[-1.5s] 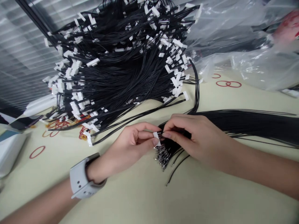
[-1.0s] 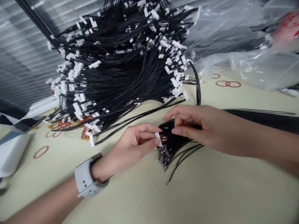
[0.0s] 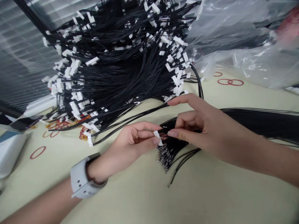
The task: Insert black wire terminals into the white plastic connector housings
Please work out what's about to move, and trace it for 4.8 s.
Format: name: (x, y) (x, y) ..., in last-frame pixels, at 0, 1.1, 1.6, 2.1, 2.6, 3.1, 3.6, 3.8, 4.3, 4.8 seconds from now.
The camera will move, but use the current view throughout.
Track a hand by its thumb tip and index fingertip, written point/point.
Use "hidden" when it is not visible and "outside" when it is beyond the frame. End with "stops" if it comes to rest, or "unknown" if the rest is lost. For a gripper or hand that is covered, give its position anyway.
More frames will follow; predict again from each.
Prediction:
white plastic connector housing: (158, 138) (159, 140) (159, 140) (158, 140) (158, 141) (159, 143) (157, 138) (148, 129) (148, 128) (153, 133)
black wire with metal terminal: (166, 134) (168, 134) (167, 137) (168, 136) (168, 135) (165, 139) (165, 135) (173, 122) hidden hidden
black wire with metal terminal: hidden hidden hidden hidden hidden hidden hidden hidden (169, 143) (164, 131)
left hand: (162, 139)/(163, 130) (162, 140)/(166, 132) (162, 141)/(164, 132) (163, 141)/(165, 132) (163, 141)/(165, 133) (164, 145)/(166, 135) (160, 139)/(164, 131) (154, 130)/(156, 122) (154, 128)/(155, 121) (158, 134)/(160, 128)
right hand: (170, 130)/(168, 109) (174, 132)/(167, 105) (173, 134)/(165, 107) (174, 133)/(166, 107) (172, 132)/(166, 105) (172, 135)/(160, 114) (171, 128)/(165, 127) (181, 122)/(174, 128) (180, 139)/(176, 145) (172, 129)/(172, 135)

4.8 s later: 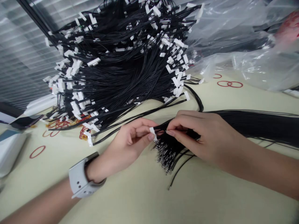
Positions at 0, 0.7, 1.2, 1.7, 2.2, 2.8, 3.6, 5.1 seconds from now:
white plastic connector housing: (153, 134) (155, 135) (156, 137) (153, 133) (151, 131) (152, 135) (155, 140) (152, 132)
black wire with metal terminal: hidden hidden hidden hidden (170, 127) (167, 131) (165, 137) hidden
left hand: (158, 134)/(160, 129) (159, 136)/(163, 129) (159, 137)/(163, 129) (157, 135)/(161, 128) (155, 133)/(158, 127) (157, 135)/(160, 130) (158, 140)/(164, 133) (157, 132)/(159, 125)
right hand: (172, 130)/(172, 136) (177, 136)/(158, 126) (178, 137)/(159, 119) (174, 138)/(163, 135) (182, 129)/(175, 133) (184, 135)/(175, 138) (178, 136)/(171, 141) (171, 133)/(167, 140)

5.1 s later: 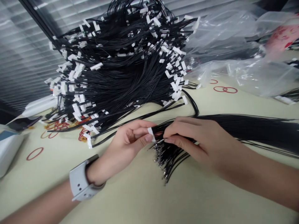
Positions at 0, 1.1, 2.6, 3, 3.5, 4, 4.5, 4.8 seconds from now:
white plastic connector housing: (151, 134) (154, 136) (156, 139) (155, 138) (157, 141) (157, 142) (148, 132) (150, 134)
black wire with metal terminal: (162, 141) (167, 136) (166, 140) (165, 141) (164, 143) (162, 145) hidden hidden
black wire with metal terminal: hidden hidden hidden hidden hidden hidden (169, 150) (165, 136)
left hand: (157, 134)/(159, 127) (159, 137)/(162, 130) (160, 139)/(162, 131) (159, 139)/(162, 131) (161, 142)/(165, 134) (165, 144)/(167, 139) (153, 132)/(153, 123) (157, 134)/(157, 128)
right hand: (170, 136)/(166, 143) (174, 134)/(174, 130) (176, 139)/(171, 130) (175, 141)/(170, 130) (172, 142)/(167, 134) (172, 141)/(168, 146) (181, 143)/(173, 150) (172, 133)/(170, 138)

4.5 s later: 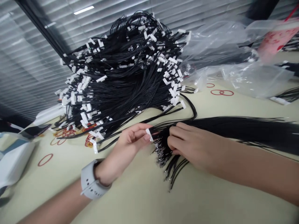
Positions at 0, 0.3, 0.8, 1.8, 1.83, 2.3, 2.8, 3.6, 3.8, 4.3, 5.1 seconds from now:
white plastic connector housing: (149, 135) (151, 137) (155, 140) (158, 146) (158, 146) (150, 134) (144, 133) (148, 134) (150, 137) (152, 141) (152, 142)
black wire with metal terminal: (170, 152) (165, 139) (163, 142) (163, 147) (163, 147) (165, 136) hidden hidden hidden hidden hidden
black wire with metal terminal: hidden hidden hidden hidden hidden hidden hidden (168, 142) (165, 136) (163, 136) (163, 138)
left hand: (153, 135)/(153, 127) (157, 137)/(157, 131) (160, 141)/(161, 136) (162, 147)/(164, 140) (162, 148)/(165, 141) (153, 133)/(154, 123) (145, 135)/(151, 127) (153, 134)/(155, 135) (156, 139)/(157, 139) (157, 142)/(158, 143) (158, 143)/(165, 142)
right hand: (181, 145)/(174, 152) (171, 136)/(170, 141) (171, 141)/(171, 148) (170, 144)/(172, 152) (169, 144)/(171, 152) (169, 135)/(166, 138) (173, 156)/(164, 158) (173, 139)/(170, 144) (171, 134)/(172, 140) (172, 134)/(170, 141) (172, 137)/(170, 145)

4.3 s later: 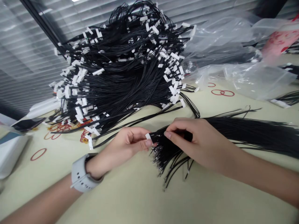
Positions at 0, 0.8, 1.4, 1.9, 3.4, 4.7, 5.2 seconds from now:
white plastic connector housing: (149, 140) (150, 141) (151, 143) (152, 145) (154, 145) (145, 132) (145, 132)
black wire with metal terminal: (161, 135) (160, 137) (160, 140) (159, 142) (157, 143) hidden hidden
black wire with metal terminal: hidden hidden hidden hidden hidden (169, 148) (163, 142)
left hand: (154, 141)/(156, 142) (156, 142)/(163, 141) (155, 146)/(160, 145) (156, 148)/(162, 149) (158, 148)/(158, 149) (150, 132)/(149, 137) (150, 132)/(150, 139)
right hand: (170, 133)/(168, 141) (170, 136)/(168, 144) (170, 139)/(167, 145) (165, 139)/(165, 147) (161, 140)/(162, 148) (173, 143)/(176, 147) (170, 139)/(170, 146)

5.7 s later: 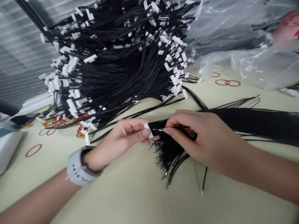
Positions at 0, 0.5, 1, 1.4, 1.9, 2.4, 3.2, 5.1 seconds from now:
white plastic connector housing: (148, 131) (150, 133) (151, 134) (151, 134) (150, 136) (152, 139) (148, 129) (150, 131)
black wire with metal terminal: (161, 130) (160, 134) (160, 133) (161, 134) (161, 135) (159, 137) (175, 122) hidden
left hand: (153, 130)/(162, 132) (154, 133)/(165, 135) (155, 134)/(163, 139) (156, 136)/(166, 138) (155, 136)/(166, 140) (157, 140)/(162, 144) (153, 129)/(155, 133) (154, 131)/(156, 135)
right hand: (169, 129)/(169, 134) (168, 130)/(169, 138) (170, 132)/(170, 138) (171, 133)/(169, 139) (171, 134)/(171, 139) (169, 134)/(167, 141) (183, 117)/(172, 119) unknown

